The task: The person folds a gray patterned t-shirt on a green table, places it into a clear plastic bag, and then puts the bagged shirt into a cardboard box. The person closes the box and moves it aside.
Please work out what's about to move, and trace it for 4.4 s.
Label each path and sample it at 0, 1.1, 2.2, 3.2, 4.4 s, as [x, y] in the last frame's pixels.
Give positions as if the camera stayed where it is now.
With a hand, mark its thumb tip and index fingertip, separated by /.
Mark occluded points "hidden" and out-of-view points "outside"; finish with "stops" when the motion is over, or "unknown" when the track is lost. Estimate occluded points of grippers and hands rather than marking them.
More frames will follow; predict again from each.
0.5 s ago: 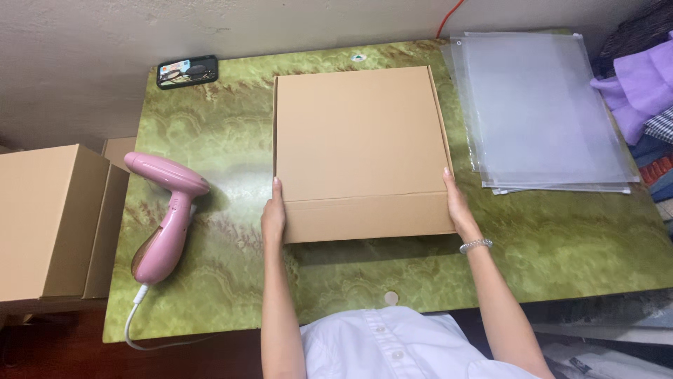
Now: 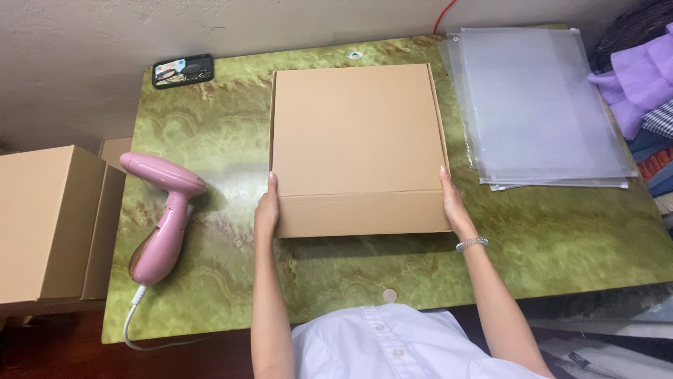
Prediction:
brown cardboard mailer box: [357, 143] [358, 134] [370, 183] [102, 360] outside
left hand: [277, 171]/[277, 195] [273, 176]/[274, 179] [289, 241]/[283, 240] outside outside
right hand: [442, 165]/[439, 171] [442, 167]/[443, 178] [461, 223]/[466, 216] [276, 351]/[272, 323] outside/[28, 230]

